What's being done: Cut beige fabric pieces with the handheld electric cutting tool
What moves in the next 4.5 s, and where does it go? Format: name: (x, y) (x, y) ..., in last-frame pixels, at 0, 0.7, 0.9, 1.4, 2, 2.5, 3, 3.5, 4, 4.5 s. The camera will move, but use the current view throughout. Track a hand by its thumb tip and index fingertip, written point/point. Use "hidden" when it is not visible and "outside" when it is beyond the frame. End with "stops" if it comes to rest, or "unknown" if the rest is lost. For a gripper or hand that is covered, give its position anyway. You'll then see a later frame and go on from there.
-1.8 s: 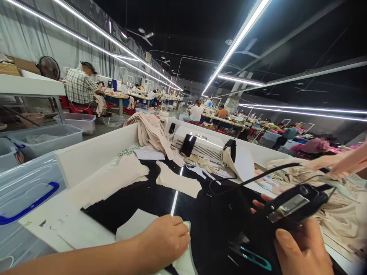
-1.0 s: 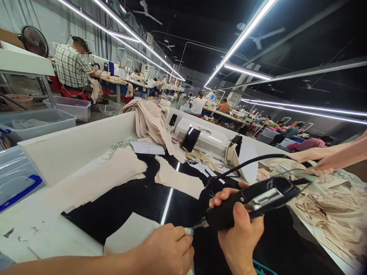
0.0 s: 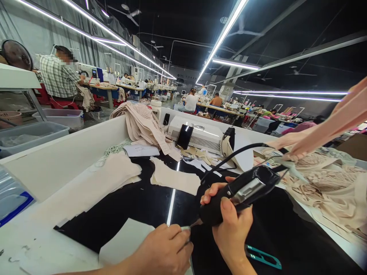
black handheld electric cutter: (240, 194) (247, 194) (240, 195) (237, 194) (236, 195) (238, 195) (290, 232) (297, 258) (299, 257) (302, 251)
pale beige fabric piece: (132, 239) (132, 239) (131, 240) (131, 240) (132, 240) (131, 239) (136, 229) (136, 231) stops
left hand: (191, 252)/(189, 248) (192, 252)/(189, 247) (192, 252)/(189, 245) (192, 253)/(190, 245) (191, 251)/(187, 247) (190, 249)/(186, 246) (195, 253)/(198, 252) (198, 261)/(195, 265) (201, 264)/(192, 272) (199, 265)/(190, 274)
right hand: (221, 193)/(227, 182) (226, 190)/(232, 182) (222, 191)/(228, 182) (220, 191)/(226, 182) (218, 192)/(224, 182) (218, 191)/(226, 182) (256, 222)/(265, 211) (263, 251)/(262, 227) (262, 253)/(263, 227) (261, 241)/(269, 223)

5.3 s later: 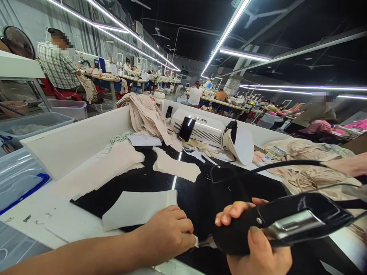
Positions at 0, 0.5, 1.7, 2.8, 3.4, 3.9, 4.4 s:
black handheld electric cutter: (281, 223) (282, 224) (289, 234) (258, 211) (271, 218) (269, 225) (281, 232)
left hand: (194, 236)/(189, 243) (190, 234)/(181, 241) (186, 239)/(181, 244) (187, 237)/(189, 244) stops
right hand: (251, 221)/(256, 205) (248, 215)/(256, 202) (256, 224)/(266, 211) (233, 206)/(242, 195) (244, 211)/(254, 201) (242, 220)/(249, 206) (253, 224)/(261, 211)

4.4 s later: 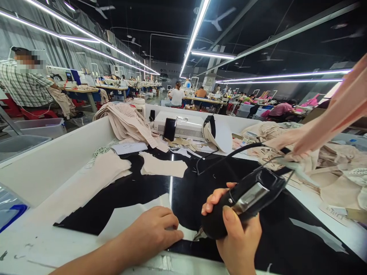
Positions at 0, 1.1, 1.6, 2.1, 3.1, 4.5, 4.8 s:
black handheld electric cutter: (243, 202) (235, 181) (219, 174) (205, 170) (203, 178) (216, 181) (212, 186)
pale beige fabric piece: (135, 215) (169, 213) (159, 229) (154, 230) (154, 234) (160, 226) (156, 228)
left hand: (179, 232)/(181, 238) (162, 216)/(164, 222) (165, 220)/(173, 210) (168, 229)/(175, 210) (169, 228)/(179, 210) (145, 224)/(159, 232) (158, 203)/(170, 203)
right hand: (223, 201)/(229, 189) (218, 179)/(224, 174) (205, 173)/(208, 172) (192, 170)/(197, 163) (189, 181)/(193, 174) (193, 181)/(202, 177) (194, 186)/(202, 180)

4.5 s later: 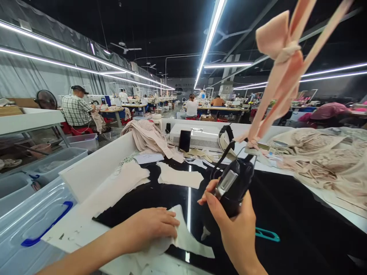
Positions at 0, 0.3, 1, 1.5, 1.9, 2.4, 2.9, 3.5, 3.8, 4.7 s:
black handheld electric cutter: (229, 191) (226, 196) (243, 208) (241, 197) (212, 176) (209, 176) (208, 176) (212, 181) (221, 183) (217, 187)
pale beige fabric piece: (177, 235) (173, 237) (175, 243) (177, 241) (176, 241) (177, 240) (177, 240) (178, 239) (177, 240) (179, 243)
left hand: (163, 231)/(176, 241) (174, 212)/(186, 214) (171, 218)/(184, 220) (174, 220)/(185, 220) (175, 219)/(186, 222) (174, 220)/(184, 222) (174, 219)/(184, 221) (176, 220)/(183, 223) (173, 220)/(183, 223) (175, 231)/(184, 236)
right hand: (206, 189)/(216, 186) (207, 194)/(216, 189) (218, 203)/(230, 197) (216, 194)/(228, 186) (196, 173)/(205, 169) (194, 174)/(203, 170) (194, 174)/(202, 172) (197, 179)/(205, 175) (204, 180)/(212, 176) (199, 184)/(209, 180)

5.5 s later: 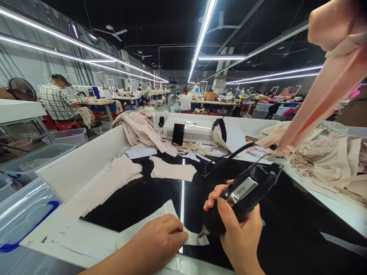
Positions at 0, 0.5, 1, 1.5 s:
black handheld electric cutter: (240, 197) (226, 189) (222, 186) (223, 181)
left hand: (179, 238)/(188, 243) (180, 237)/(187, 240) (181, 240)/(188, 241) (182, 239)/(187, 234)
right hand: (218, 195)/(227, 187) (206, 188)/(217, 181) (201, 182)/(213, 177) (202, 178)/(215, 173)

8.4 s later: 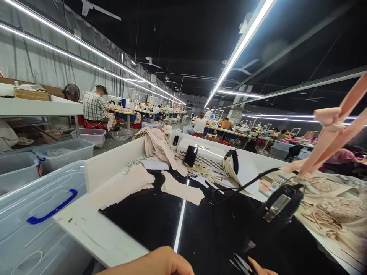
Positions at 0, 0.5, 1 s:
pale beige fabric piece: hidden (190, 263) (170, 242)

